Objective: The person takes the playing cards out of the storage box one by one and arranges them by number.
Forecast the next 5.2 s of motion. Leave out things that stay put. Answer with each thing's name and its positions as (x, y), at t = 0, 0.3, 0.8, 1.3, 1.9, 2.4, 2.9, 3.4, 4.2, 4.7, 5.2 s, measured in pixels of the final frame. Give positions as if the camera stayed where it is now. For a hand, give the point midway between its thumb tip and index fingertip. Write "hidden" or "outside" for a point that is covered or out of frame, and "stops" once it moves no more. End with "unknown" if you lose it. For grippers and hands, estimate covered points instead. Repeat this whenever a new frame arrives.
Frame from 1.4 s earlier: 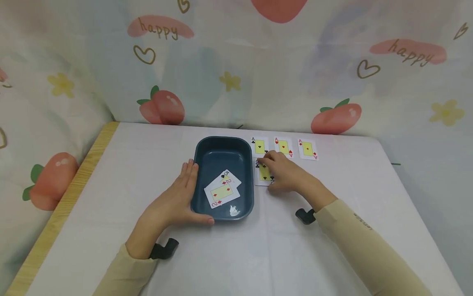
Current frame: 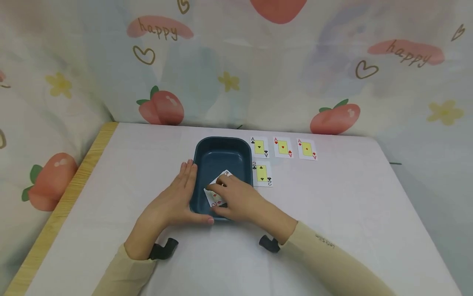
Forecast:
two of diamonds card: (219, 193) (215, 191) (213, 189) (212, 186) (211, 185) (212, 182) (221, 171) (246, 161) (279, 163) (286, 166) (288, 169)
three of spades card: (222, 183) (219, 180) (215, 177) (211, 182) (207, 183) (204, 183) (208, 184) stops
right hand: (219, 197) (215, 195) (214, 199) (216, 189) (215, 186) (216, 182) (226, 171) (251, 160) (283, 163) (290, 166) (294, 170)

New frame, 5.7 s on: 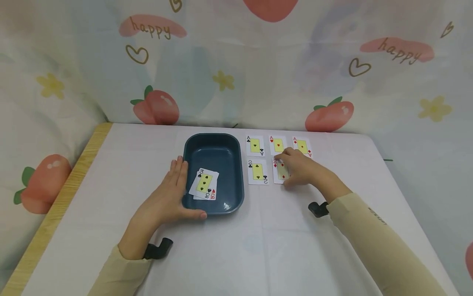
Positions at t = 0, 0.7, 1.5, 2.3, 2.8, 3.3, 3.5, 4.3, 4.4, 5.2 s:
three of spades card: (204, 183) (204, 183) (204, 183) (203, 183) (203, 185) (202, 187) (202, 187) (203, 188) (204, 188) (227, 172)
right hand: (286, 171) (284, 168) (229, 167) (206, 180) (207, 184) (205, 187) (205, 187) (204, 187) (205, 188) (230, 169)

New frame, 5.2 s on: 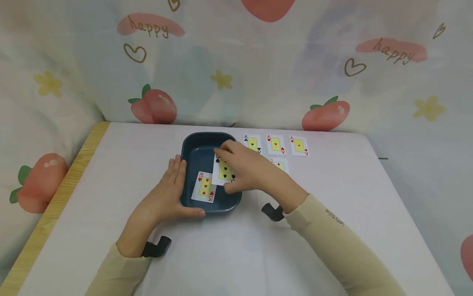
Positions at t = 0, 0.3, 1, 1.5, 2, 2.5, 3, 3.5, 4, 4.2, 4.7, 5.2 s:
three of spades card: (225, 170) (242, 171) (262, 186) (259, 200) stops
right hand: (228, 168) (244, 170) (264, 182) (262, 196) (262, 198) (259, 185) (225, 180) (211, 187) (209, 189) (209, 190) (206, 192) (204, 193)

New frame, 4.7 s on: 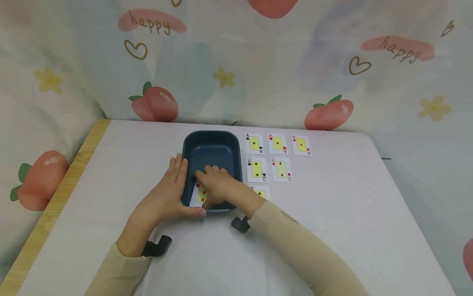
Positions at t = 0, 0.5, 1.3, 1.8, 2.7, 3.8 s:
three of hearts card: (203, 193) (204, 189) (215, 193) (214, 194) (233, 167) hidden
right hand: (207, 191) (206, 192) (213, 194) (214, 198) (234, 166) unknown

